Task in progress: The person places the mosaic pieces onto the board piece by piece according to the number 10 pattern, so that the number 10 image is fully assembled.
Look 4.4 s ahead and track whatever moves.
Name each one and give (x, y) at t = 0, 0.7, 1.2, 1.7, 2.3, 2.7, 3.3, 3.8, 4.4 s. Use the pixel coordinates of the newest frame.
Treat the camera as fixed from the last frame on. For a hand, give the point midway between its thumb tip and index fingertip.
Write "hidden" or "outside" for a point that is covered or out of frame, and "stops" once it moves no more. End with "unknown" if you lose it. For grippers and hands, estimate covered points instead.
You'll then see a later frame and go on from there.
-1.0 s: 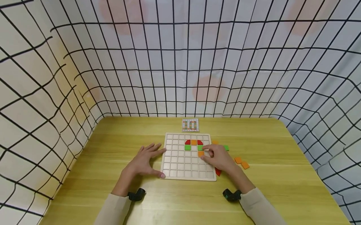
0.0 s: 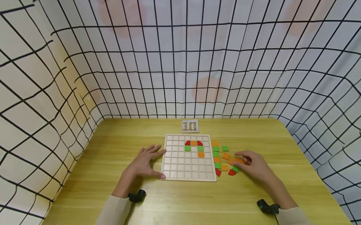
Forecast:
orange square tile: hidden (247, 165) (247, 165) (245, 161) (225, 154) (208, 152) (192, 152) (189, 154) (188, 153)
right hand: (235, 159) (248, 159) (248, 164) (246, 161) (227, 155) (210, 153) (194, 153) (190, 154) (190, 154)

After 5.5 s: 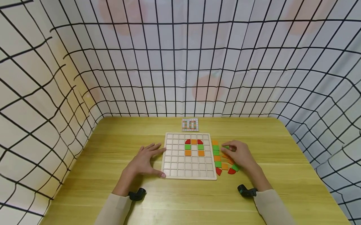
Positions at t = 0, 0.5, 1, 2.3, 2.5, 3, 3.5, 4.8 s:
green square tile: (226, 148) (231, 146) (232, 147) (217, 154) (212, 157) (204, 158) stops
right hand: (223, 148) (235, 147) (233, 147) (220, 156) (214, 158) (206, 159) (204, 160) (221, 157)

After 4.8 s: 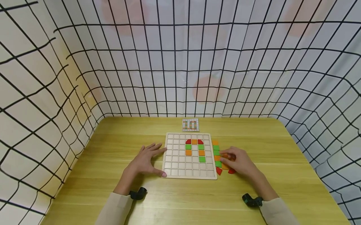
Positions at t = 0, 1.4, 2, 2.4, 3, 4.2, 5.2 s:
green square tile: (218, 164) (225, 162) (220, 159) (213, 157) (198, 157) (188, 158) (188, 159)
right hand: (221, 157) (227, 163) (221, 160) (214, 158) (200, 158) (190, 159) (215, 156)

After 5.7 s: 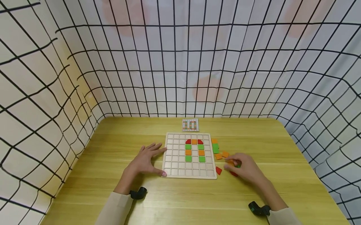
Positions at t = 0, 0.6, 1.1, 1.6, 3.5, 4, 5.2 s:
red quarter-circle tile: (233, 174) (233, 171) (231, 171) (227, 168) (202, 165) stops
right hand: (226, 163) (234, 172) (231, 171) (227, 169) (204, 166) (204, 165) (236, 157)

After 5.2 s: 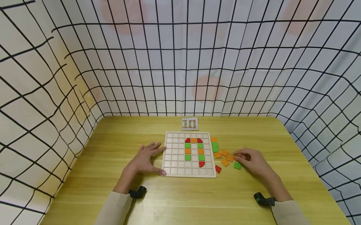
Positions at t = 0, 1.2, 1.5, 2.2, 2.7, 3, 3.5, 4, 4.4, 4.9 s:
orange square tile: (237, 156) (240, 156) (239, 154) (220, 153) (202, 159) (196, 162) stops
right hand: (236, 156) (242, 156) (241, 154) (221, 155) (205, 160) (199, 163) (197, 164) (197, 164) (201, 161) (215, 161)

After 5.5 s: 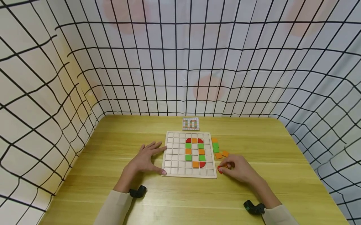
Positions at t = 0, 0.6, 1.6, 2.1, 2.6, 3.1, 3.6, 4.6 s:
red quarter-circle tile: (220, 169) (220, 168) (198, 162) (190, 163) stops
right hand: (221, 168) (222, 169) (200, 163) (191, 164) (190, 164) (194, 161) (215, 154) (228, 154)

